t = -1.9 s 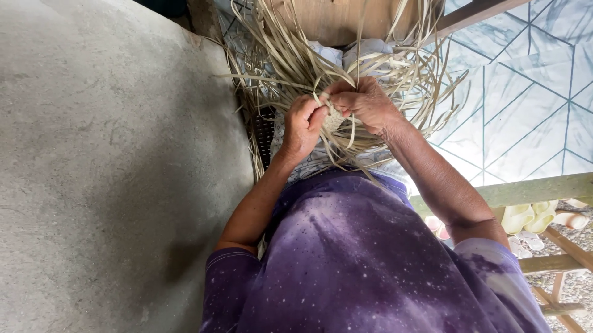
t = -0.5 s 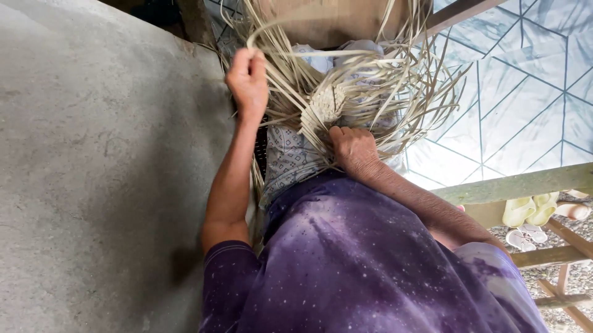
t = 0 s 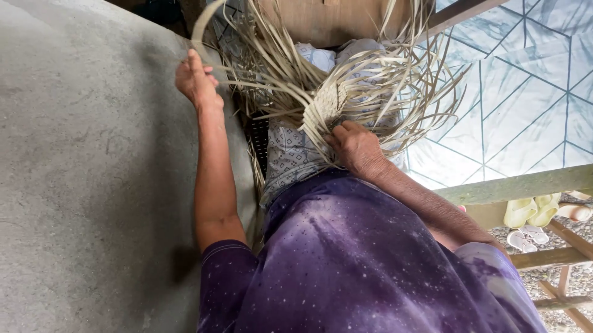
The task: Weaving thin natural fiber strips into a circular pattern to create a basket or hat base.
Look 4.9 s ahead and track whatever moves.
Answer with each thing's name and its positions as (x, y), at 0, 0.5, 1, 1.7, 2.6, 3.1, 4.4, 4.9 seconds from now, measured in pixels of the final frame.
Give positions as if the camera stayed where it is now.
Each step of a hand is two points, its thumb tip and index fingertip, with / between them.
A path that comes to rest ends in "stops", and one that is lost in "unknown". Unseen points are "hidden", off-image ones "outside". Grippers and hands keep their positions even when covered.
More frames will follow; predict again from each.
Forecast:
woven palm fiber piece with loose strands: (324, 105) (329, 105) (325, 105) (323, 105) (332, 91) stops
flat wooden stick: hidden hidden outside outside outside outside (299, 55) (201, 36)
single thin palm fiber strip: hidden hidden hidden hidden outside outside (362, 119) (268, 58)
left hand: (189, 54)/(197, 60) (297, 113)/(305, 117) unknown
right hand: (331, 138)/(340, 141) (317, 143)/(326, 144) (321, 138)/(323, 140) (307, 143)/(320, 139) (407, 24)/(396, 18) (412, 14)/(408, 24) (367, 128)/(363, 123) (456, 126)/(451, 122)

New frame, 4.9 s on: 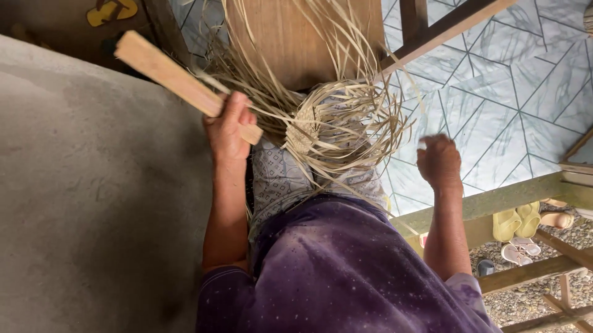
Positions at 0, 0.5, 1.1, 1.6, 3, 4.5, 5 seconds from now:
flat wooden stick: (185, 86) (224, 85) (259, 84) (349, 101) (213, 118) (266, 109) (116, 87)
single thin palm fiber strip: (243, 100) (293, 127) (296, 123) (313, 148) (279, 147) (314, 120) (231, 118)
left hand: (246, 95)/(241, 100) (272, 108)/(266, 107) (292, 115)/(287, 116) (327, 130)/(316, 143) (237, 107)/(252, 118) (291, 135)/(292, 143) (149, 97)/(159, 103)
right hand: (420, 146)/(415, 142) (329, 148)/(324, 150) (323, 139)/(319, 135) (317, 146)/(319, 155) (323, 169)/(320, 174) (340, 144)/(337, 141) (347, 162)/(344, 166)

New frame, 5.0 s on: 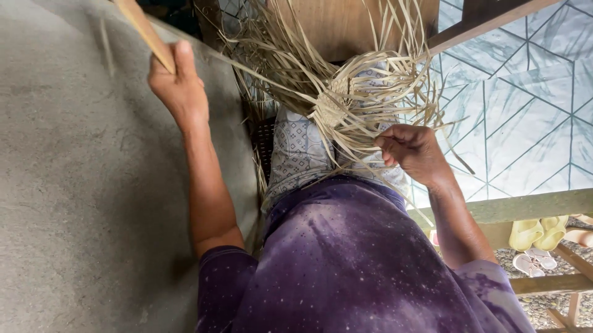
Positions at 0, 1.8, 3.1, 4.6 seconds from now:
flat wooden stick: (148, 35) (256, 77) (291, 78) (257, 66)
single thin palm fiber strip: (264, 80) (311, 112) (336, 138) (323, 120)
left hand: (182, 47)/(191, 55) (284, 72)/(290, 80) (319, 115)/(319, 123) (286, 60)/(280, 65)
right hand: (378, 143)/(375, 147) (349, 145)/(344, 150) (355, 149)/(354, 154) (365, 159)/(360, 165)

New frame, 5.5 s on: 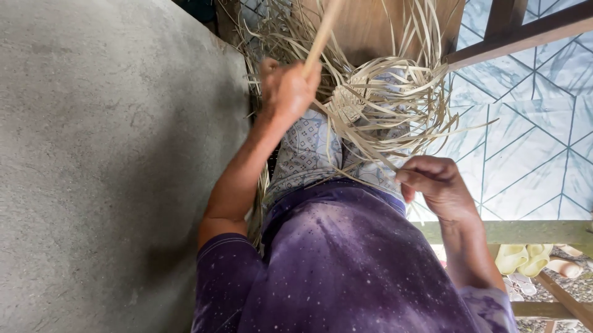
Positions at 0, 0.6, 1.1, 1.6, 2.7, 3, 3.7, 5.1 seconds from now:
flat wooden stick: (321, 39) (367, 94) (245, 34) (406, 92) (344, 171) (270, 64) (408, 110) (224, 43)
single thin palm fiber strip: (352, 135) (377, 137) (321, 103) (370, 146) (383, 185) (342, 124) (374, 157) (320, 104)
left hand: (323, 68)/(312, 81) (339, 100)/(330, 108) (276, 61)/(267, 74) (381, 125)/(368, 134) (374, 132)/(381, 130) (305, 65)/(316, 77) (387, 138)/(369, 144) (276, 61)/(267, 71)
right hand: (398, 176)/(398, 182) (377, 149)/(376, 153) (386, 155)/(385, 160) (369, 152)/(369, 161) (378, 142)/(373, 142) (376, 163)/(367, 170) (364, 161)/(362, 166) (378, 155)/(375, 161)

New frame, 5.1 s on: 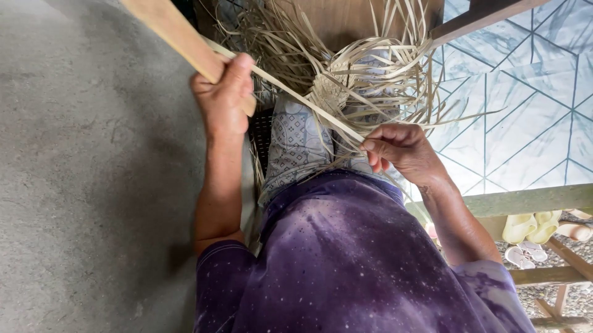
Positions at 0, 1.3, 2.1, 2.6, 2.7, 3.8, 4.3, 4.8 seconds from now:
flat wooden stick: (188, 44) (229, 27) (218, 36) (390, 107) (391, 104) (280, 66) (193, 39) (375, 89)
single thin palm fiber strip: (298, 97) (319, 123) (313, 119) (363, 151) (363, 151) (324, 113) (287, 95) (272, 92)
left hand: (247, 56)/(238, 69) (247, 36)/(249, 63) (244, 39)/(251, 53) (370, 138)/(351, 147) (372, 135)/(354, 142) (321, 96)/(314, 108) (219, 49)/(221, 56) (359, 113)/(347, 129)
right hand: (365, 144)/(363, 150) (398, 172)/(393, 175) (370, 171)/(366, 176) (353, 156)/(353, 159) (351, 154)/(351, 160) (345, 137)/(345, 142) (367, 146)/(366, 153) (348, 144)/(347, 155)

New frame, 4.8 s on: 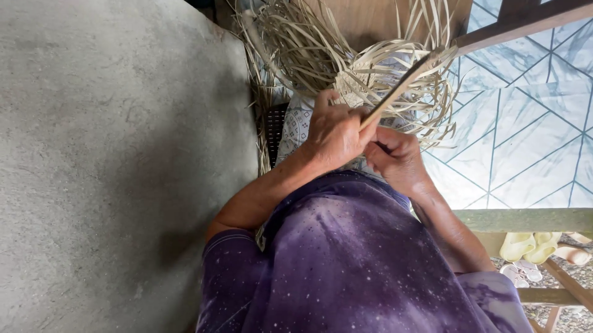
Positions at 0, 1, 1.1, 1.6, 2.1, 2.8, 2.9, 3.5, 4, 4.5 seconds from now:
flat wooden stick: (396, 92) (341, 170) (332, 132) (241, 12) (380, 72) (388, 130) (384, 131) (261, 37) (385, 105) (299, 21)
single thin palm fiber strip: (292, 85) (383, 165) (364, 131) (326, 109) (363, 141) (370, 150) (370, 143) (324, 105) (298, 109) (325, 113)
left hand: (377, 114)/(363, 129) (373, 125)/(375, 124) (359, 103)/(356, 115) (272, 25)/(262, 41) (370, 101)/(362, 103) (365, 143)/(351, 135) (364, 143)/(353, 140) (305, 76)/(301, 81) (373, 130)/(355, 140) (303, 37)/(296, 56)
right hand: (363, 144)/(362, 155) (377, 132)/(374, 140) (375, 137)/(368, 144) (390, 168)/(386, 171) (374, 153)/(370, 161) (382, 154)/(376, 154) (381, 139)/(376, 135) (358, 142)/(352, 148) (355, 140)/(356, 153) (369, 177)/(369, 186)

